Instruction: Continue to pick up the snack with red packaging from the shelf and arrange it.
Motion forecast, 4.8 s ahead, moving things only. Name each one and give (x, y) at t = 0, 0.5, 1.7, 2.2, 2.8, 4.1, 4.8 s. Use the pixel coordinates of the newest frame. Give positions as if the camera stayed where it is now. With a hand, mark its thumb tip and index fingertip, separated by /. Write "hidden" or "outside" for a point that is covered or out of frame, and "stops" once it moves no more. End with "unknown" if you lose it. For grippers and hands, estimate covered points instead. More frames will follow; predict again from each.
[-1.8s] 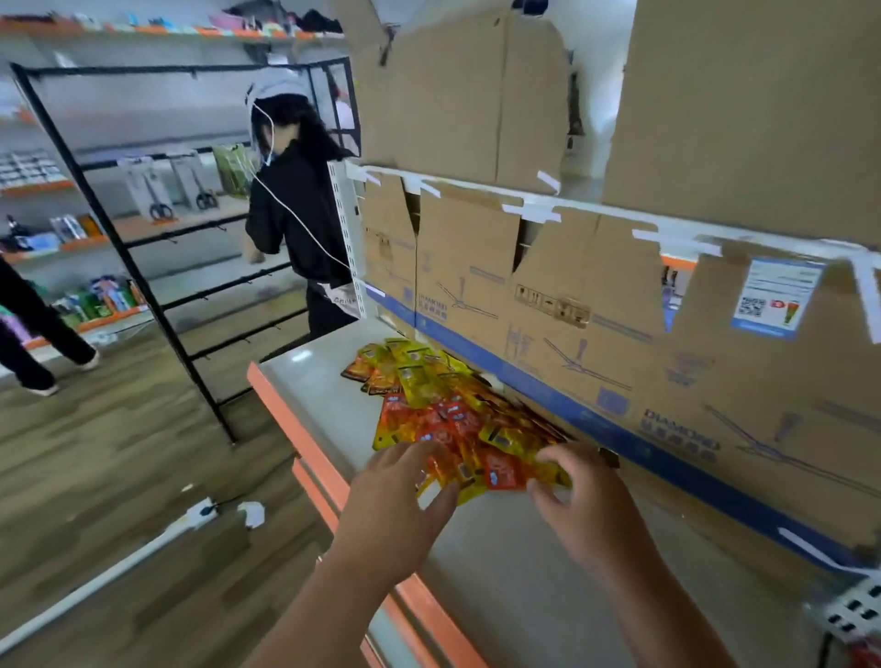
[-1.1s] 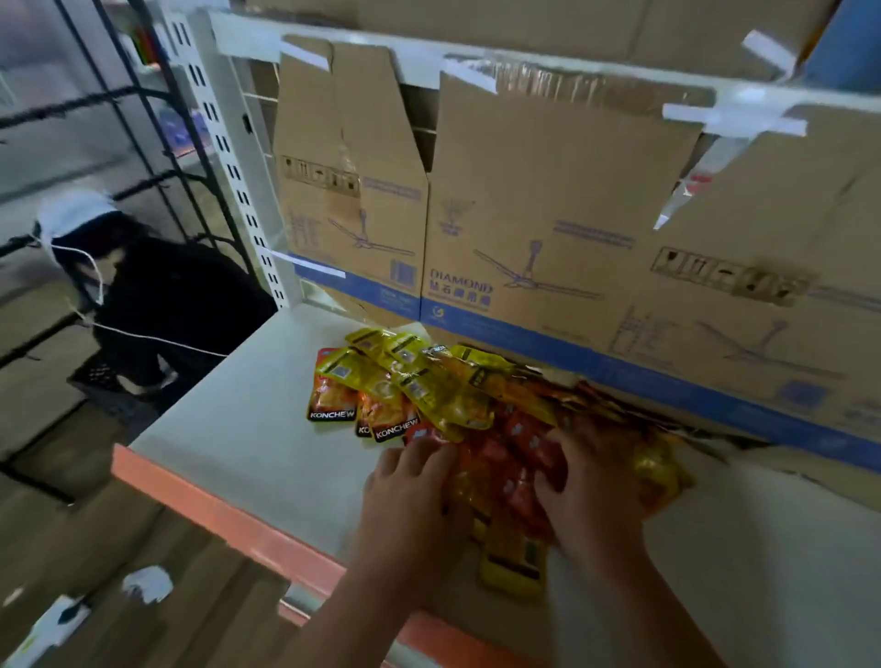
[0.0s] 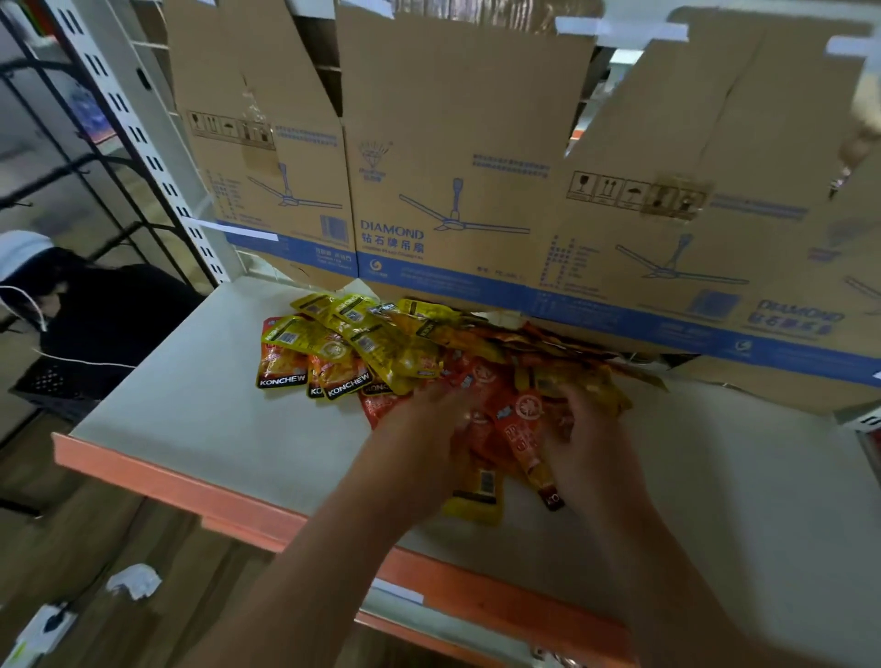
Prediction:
red snack packet: (478, 388) (441, 437) (646, 486) outside outside outside outside
red snack packet: (527, 441) (528, 435) (815, 528) outside outside outside outside
left hand: (457, 441)/(482, 406) (468, 467)/(448, 428) (658, 546)/(656, 496) outside outside outside outside
right hand: (537, 415)/(549, 379) (514, 469)/(536, 419) (769, 566)/(825, 528) outside outside outside outside

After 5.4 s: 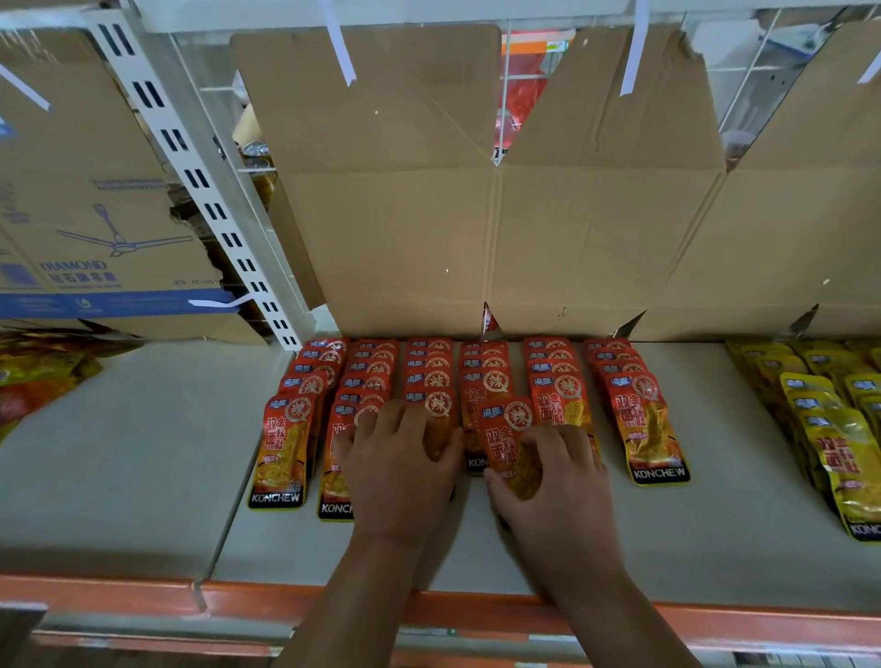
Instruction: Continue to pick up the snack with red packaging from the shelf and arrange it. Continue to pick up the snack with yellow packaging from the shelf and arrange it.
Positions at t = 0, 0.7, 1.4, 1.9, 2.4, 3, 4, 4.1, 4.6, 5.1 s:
red snack packet: (511, 439) (513, 441) (485, 408) (486, 413) (486, 418) (488, 435) stops
left hand: (455, 428)/(427, 429) (447, 431)/(425, 429) (325, 485)/(321, 470) (326, 486)/(323, 475) (326, 481)/(322, 472) (248, 473)/(240, 426) outside outside outside outside
right hand: (488, 473)/(523, 435) (490, 471)/(524, 433) (463, 435)/(506, 414) (461, 434)/(504, 415) (465, 436)/(503, 418) (356, 432)/(378, 400) outside outside outside outside

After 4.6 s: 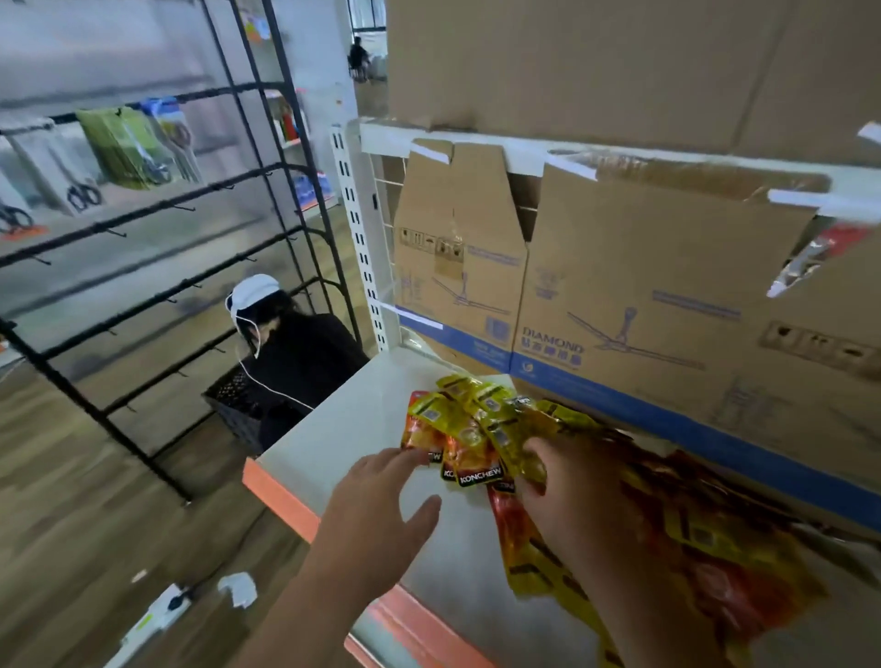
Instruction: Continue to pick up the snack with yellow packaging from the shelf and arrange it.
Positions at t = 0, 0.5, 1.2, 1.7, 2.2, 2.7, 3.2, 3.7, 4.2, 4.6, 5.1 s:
yellow snack packet: hidden (466, 434) (447, 429) (443, 432) (445, 434) (517, 466) outside hidden hidden hidden hidden
yellow snack packet: hidden hidden (500, 449) (539, 458) (518, 466) (606, 522) outside hidden hidden hidden hidden
left hand: (437, 493)/(433, 451) (458, 446)/(465, 418) (441, 444)/(448, 420) (434, 455)/(444, 419) (434, 461)/(445, 417) (502, 494)/(517, 450) outside unknown
right hand: (514, 467)/(523, 429) (489, 445)/(504, 434) (472, 461)/(509, 451) (502, 478)/(503, 463) (488, 483)/(528, 476) (578, 544)/(620, 527) outside unknown

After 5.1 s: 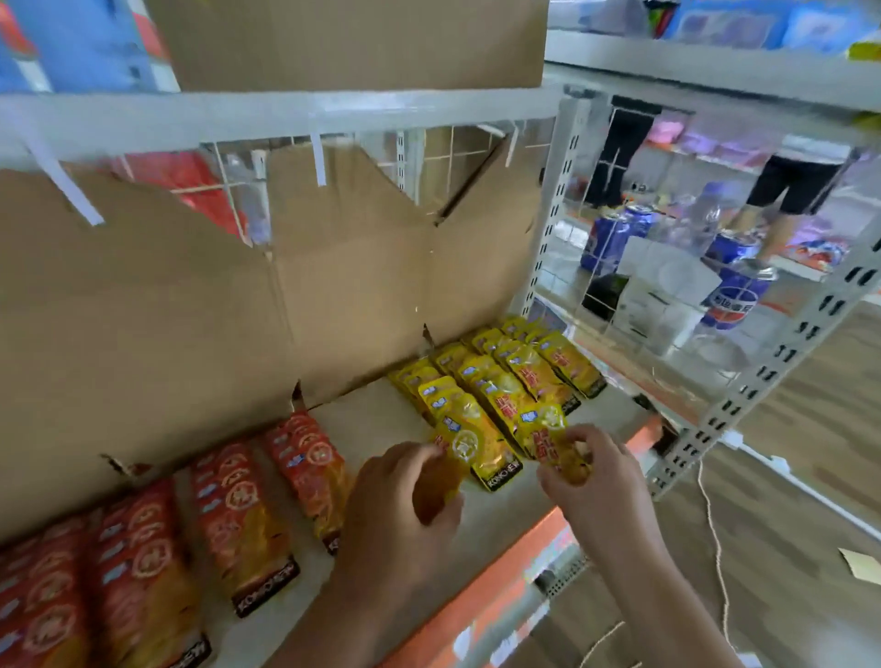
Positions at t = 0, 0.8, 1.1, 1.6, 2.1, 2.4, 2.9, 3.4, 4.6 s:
yellow snack packet: (443, 468) (446, 430) (448, 431) (450, 431) (487, 439) (498, 435) (527, 423) (587, 358) (573, 361)
yellow snack packet: (553, 441) (545, 380) (545, 380) (544, 382) (557, 390) stops
left hand: (461, 499)/(444, 455) (465, 449)/(433, 427) (467, 450)/(434, 430) (471, 450)/(436, 429) (500, 471)/(472, 438) (502, 477)/(486, 448) (474, 480)/(473, 453) (480, 463)/(451, 435) (477, 459)/(446, 430)
right hand: (539, 468)/(555, 438) (548, 408)/(558, 382) (546, 406)/(556, 381) (544, 408)/(556, 383) (531, 454)/(519, 452) (521, 457)/(511, 427) (512, 457)/(547, 396) (580, 379)/(589, 366) (578, 381)/(580, 361)

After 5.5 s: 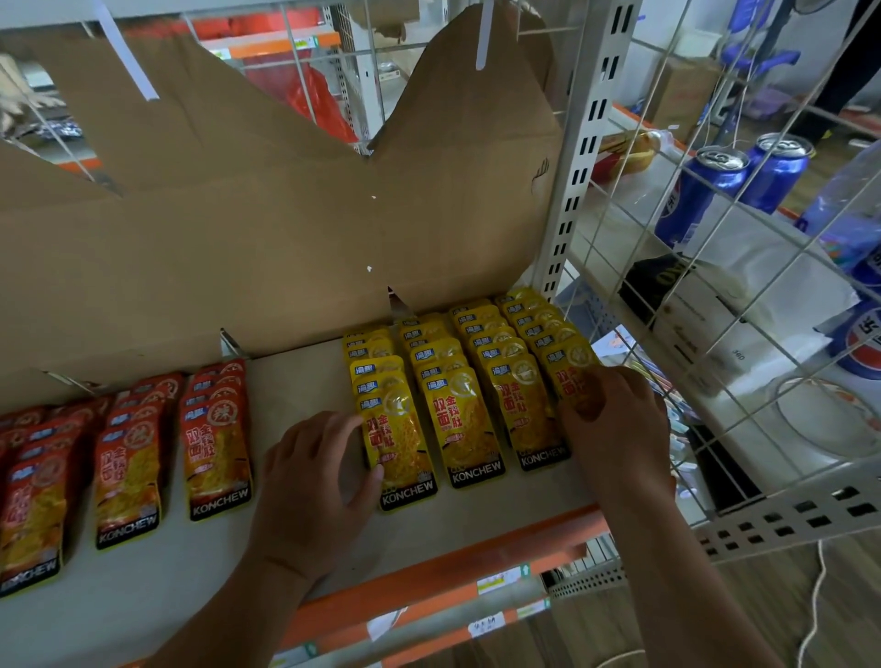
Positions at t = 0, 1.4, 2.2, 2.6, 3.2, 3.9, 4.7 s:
left hand: (374, 466)/(358, 422) (373, 466)/(355, 426) (371, 466)/(354, 426) (373, 466)/(355, 426) (373, 466)/(355, 426) (373, 466)/(355, 425) (363, 496)/(342, 433)
right hand: (563, 403)/(588, 375) (560, 403)/(581, 368) (564, 398)/(582, 373) (520, 438)/(527, 411) (524, 437)/(525, 415) (526, 433)/(526, 414) (421, 467)/(431, 421)

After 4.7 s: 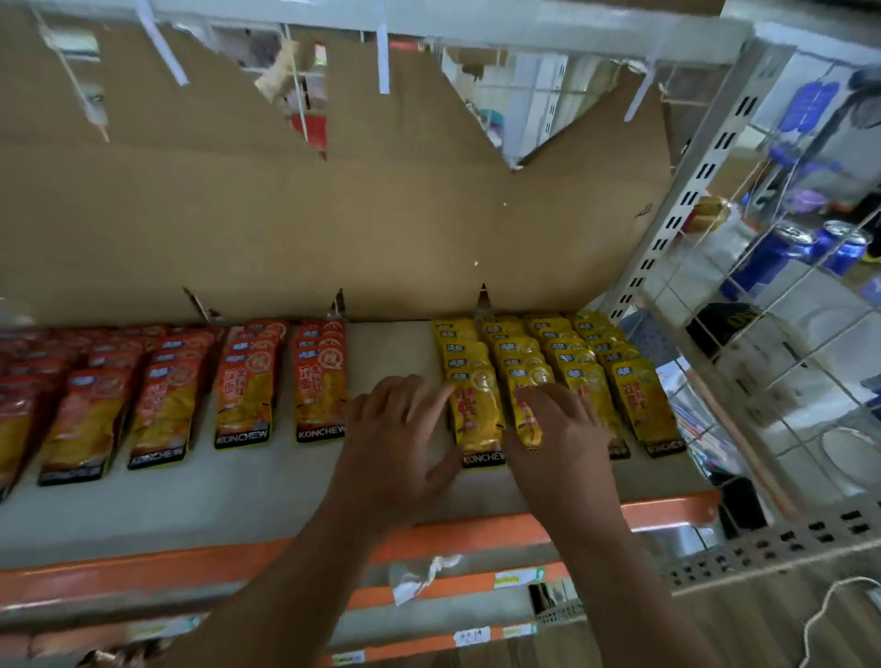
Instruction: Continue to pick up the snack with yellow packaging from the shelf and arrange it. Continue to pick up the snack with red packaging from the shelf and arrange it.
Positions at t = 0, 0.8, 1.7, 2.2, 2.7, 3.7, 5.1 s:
left hand: (458, 446)/(443, 391) outside outside outside outside outside outside
right hand: (509, 433)/(517, 397) outside outside outside outside outside outside

